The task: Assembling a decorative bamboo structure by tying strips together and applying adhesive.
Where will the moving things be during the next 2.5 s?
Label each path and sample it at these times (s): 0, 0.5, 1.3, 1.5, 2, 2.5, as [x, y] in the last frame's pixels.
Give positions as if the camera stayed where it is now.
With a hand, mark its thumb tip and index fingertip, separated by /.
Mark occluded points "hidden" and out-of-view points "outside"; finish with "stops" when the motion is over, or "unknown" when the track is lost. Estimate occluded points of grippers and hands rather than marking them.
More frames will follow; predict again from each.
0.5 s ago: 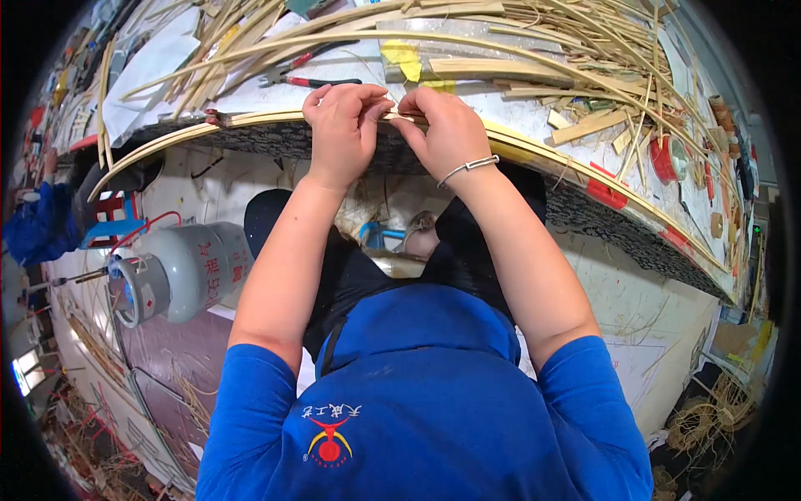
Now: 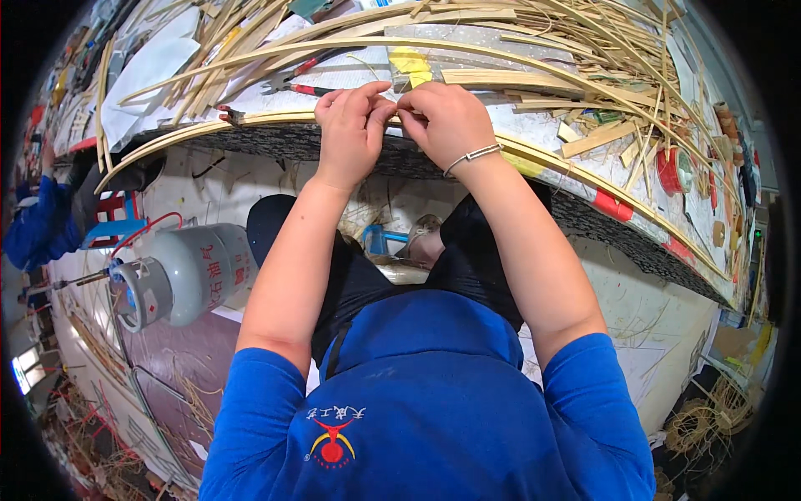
thin tying string: [398, 103] [397, 92] [400, 96] [396, 107] [401, 113] [402, 118]
left hand: [389, 106]/[391, 89] [390, 107]/[390, 90] [389, 104]/[393, 92] [386, 110]/[389, 94] [391, 123]/[391, 100] [392, 123]/[393, 102]

